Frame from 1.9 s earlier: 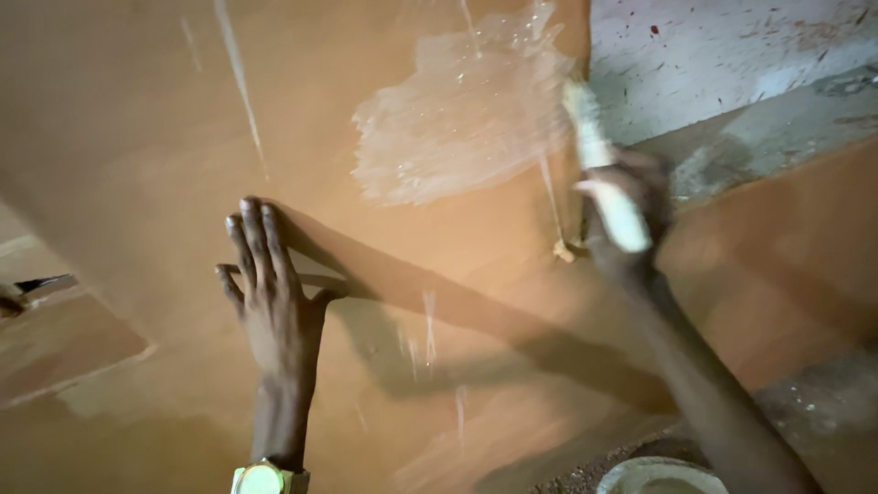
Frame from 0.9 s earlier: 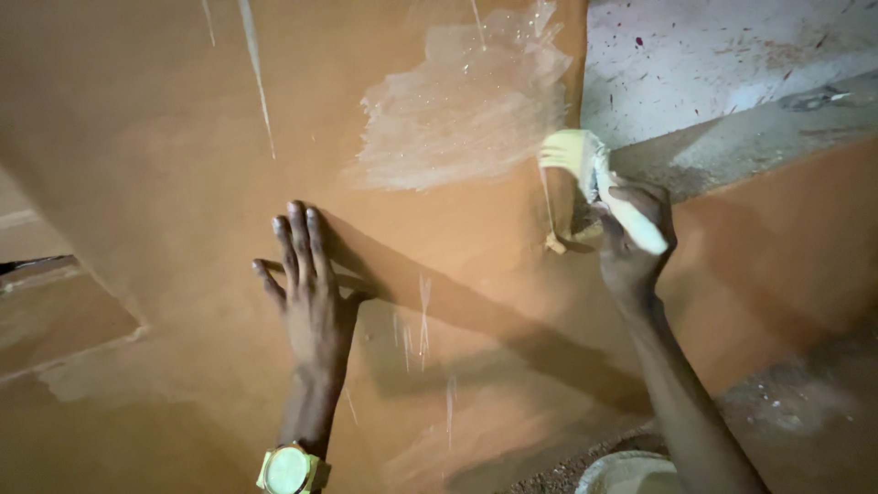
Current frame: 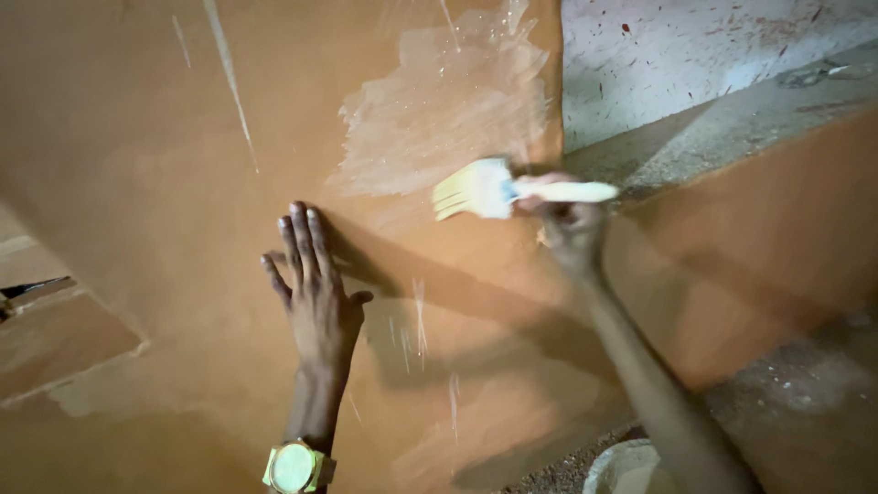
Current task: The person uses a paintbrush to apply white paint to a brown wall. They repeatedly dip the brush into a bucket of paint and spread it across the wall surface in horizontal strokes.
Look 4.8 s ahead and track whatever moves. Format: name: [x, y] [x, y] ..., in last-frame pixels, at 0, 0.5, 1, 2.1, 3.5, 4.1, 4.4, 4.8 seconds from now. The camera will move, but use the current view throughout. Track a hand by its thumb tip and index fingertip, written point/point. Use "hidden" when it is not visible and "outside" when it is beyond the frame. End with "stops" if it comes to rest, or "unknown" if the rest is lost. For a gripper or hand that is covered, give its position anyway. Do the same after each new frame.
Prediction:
white-handled paintbrush: [510, 189] [494, 226] [496, 203] [481, 236] [547, 216] [479, 272] [455, 282] [599, 222]
left hand: [368, 297]/[309, 216] [360, 289]/[316, 217] [378, 303]/[325, 219] [374, 311]/[320, 228] [371, 308]/[320, 228] [370, 310]/[324, 230] stops
right hand: [533, 198]/[531, 190] [504, 234]/[509, 219] [519, 219]/[529, 202] [506, 252]/[513, 236] [569, 233]/[576, 218] [484, 289]/[493, 274] [475, 295]/[486, 276] [610, 241]/[621, 228]

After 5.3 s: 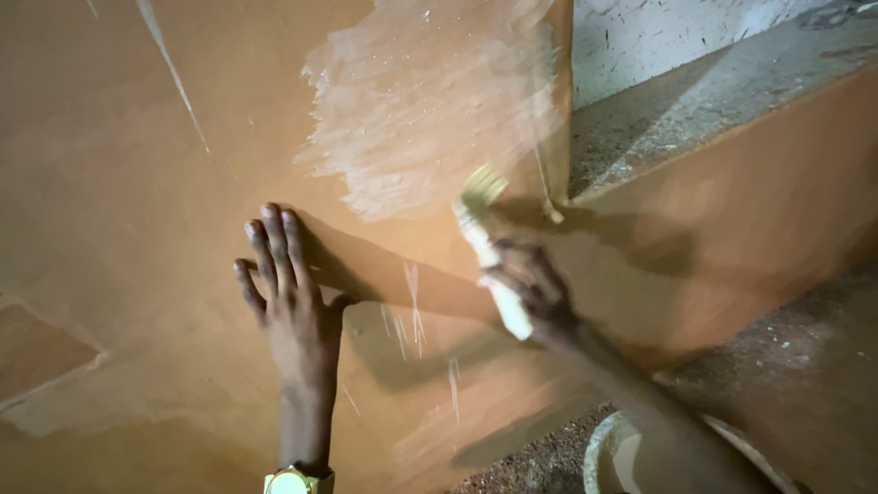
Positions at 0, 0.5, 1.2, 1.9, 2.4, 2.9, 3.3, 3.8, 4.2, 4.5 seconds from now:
white-handled paintbrush: [483, 247] [466, 237] [524, 211] [712, 416] outside outside outside outside outside outside
left hand: [354, 298]/[283, 215] [352, 301]/[286, 216] [345, 295]/[285, 220] [381, 297]/[295, 233] [400, 302]/[319, 241] [653, 489]/[635, 399] outside/[678, 480] outside outside outside
right hand: [498, 266]/[490, 259] [484, 263]/[496, 243] [508, 233]/[504, 226] [562, 340]/[574, 321] [648, 399]/[655, 382] outside outside outside outside outside

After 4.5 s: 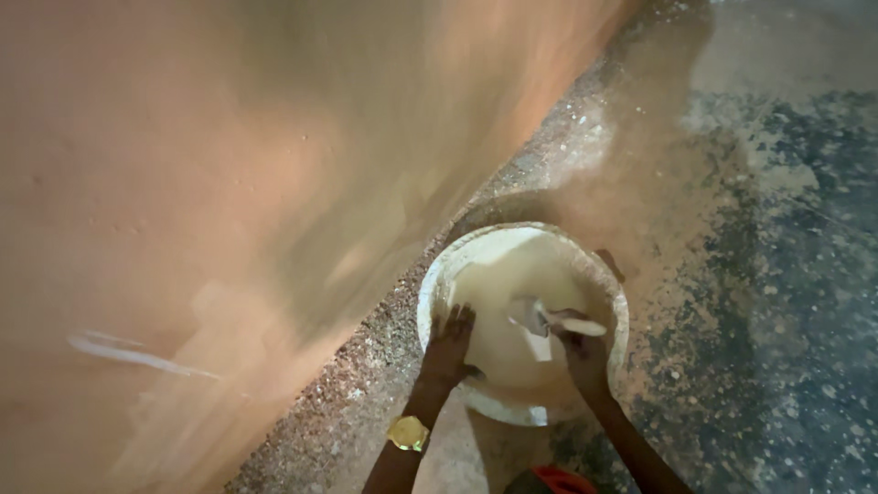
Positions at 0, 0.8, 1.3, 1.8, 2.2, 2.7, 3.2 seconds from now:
white-handled paintbrush: [550, 320] [566, 301] [350, 171] outside outside outside outside
left hand: [478, 378]/[471, 313] [263, 357]/[179, 299] outside outside outside unknown
right hand: [557, 331]/[556, 323] [615, 269]/[602, 263] [390, 184]/[389, 167] outside outside outside outside

